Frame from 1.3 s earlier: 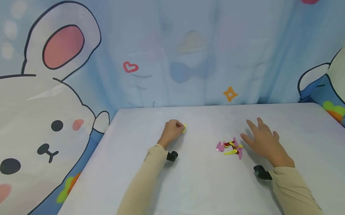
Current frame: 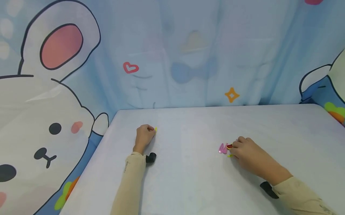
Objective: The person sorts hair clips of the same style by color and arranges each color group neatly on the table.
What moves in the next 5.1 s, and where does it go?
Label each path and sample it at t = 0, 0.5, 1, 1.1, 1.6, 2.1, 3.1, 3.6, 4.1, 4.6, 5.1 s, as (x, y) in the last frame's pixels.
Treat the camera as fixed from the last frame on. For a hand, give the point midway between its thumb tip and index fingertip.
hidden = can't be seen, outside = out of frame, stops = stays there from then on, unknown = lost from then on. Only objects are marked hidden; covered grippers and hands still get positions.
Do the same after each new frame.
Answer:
yellow hair clip: (231, 155) hidden hidden hidden (209, 146) (184, 139) (161, 131) stops
right hand: (241, 154) (241, 156) (239, 155) (239, 154) (219, 145) (194, 137) (171, 127) (170, 126) (170, 127) (176, 124) (202, 119)

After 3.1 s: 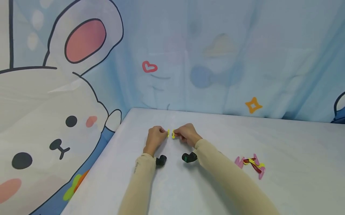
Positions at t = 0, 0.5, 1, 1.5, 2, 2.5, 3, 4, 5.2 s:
yellow hair clip: (261, 165) (261, 165) (261, 165) (261, 165) (261, 165) (261, 165) (261, 164) hidden (204, 139)
right hand: (184, 131) (182, 130) (182, 131) (189, 129) (218, 127) (250, 144) (261, 164) (262, 160) (214, 137)

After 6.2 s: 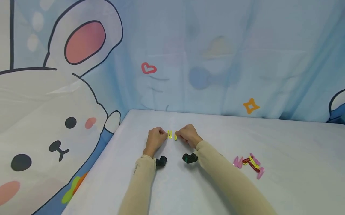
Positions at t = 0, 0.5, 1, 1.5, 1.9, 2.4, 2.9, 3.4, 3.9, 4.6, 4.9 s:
right hand: (187, 133) (186, 132) (186, 132) (192, 134) (209, 134) (243, 140) (257, 152) (260, 161) stops

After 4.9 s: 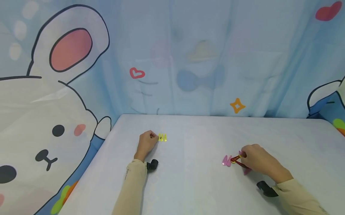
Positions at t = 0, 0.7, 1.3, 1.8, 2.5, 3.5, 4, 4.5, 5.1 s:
yellow hair clip: hidden (235, 150) (220, 148) (206, 147) (191, 140) (172, 137) (169, 137) stops

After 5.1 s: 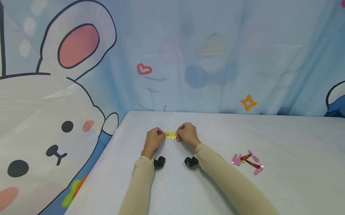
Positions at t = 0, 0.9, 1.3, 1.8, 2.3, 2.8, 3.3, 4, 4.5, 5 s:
yellow hair clip: (244, 161) (244, 161) (244, 161) (244, 161) (244, 161) (244, 161) (244, 159) (244, 153) (245, 152) (236, 148)
dark red hair clip: (245, 157) (245, 157) (245, 157) (245, 157) (246, 158) (250, 151) hidden hidden hidden hidden
right hand: (188, 130) (211, 127) (235, 134) (256, 154) (258, 159) (259, 153) (251, 159) (257, 158) (256, 156) (246, 150)

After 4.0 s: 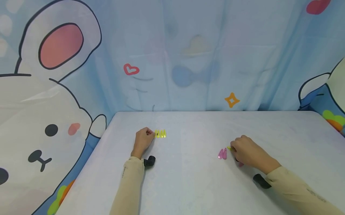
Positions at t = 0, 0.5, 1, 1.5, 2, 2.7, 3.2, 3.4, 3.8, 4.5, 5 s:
yellow hair clip: (229, 148) (230, 146) (222, 143) (208, 141) (192, 137) (174, 132) (169, 133) stops
right hand: (241, 151) (240, 150) (231, 144) (215, 141) (201, 136) (185, 131) (180, 131) (180, 130) (180, 131) (181, 131) (196, 130)

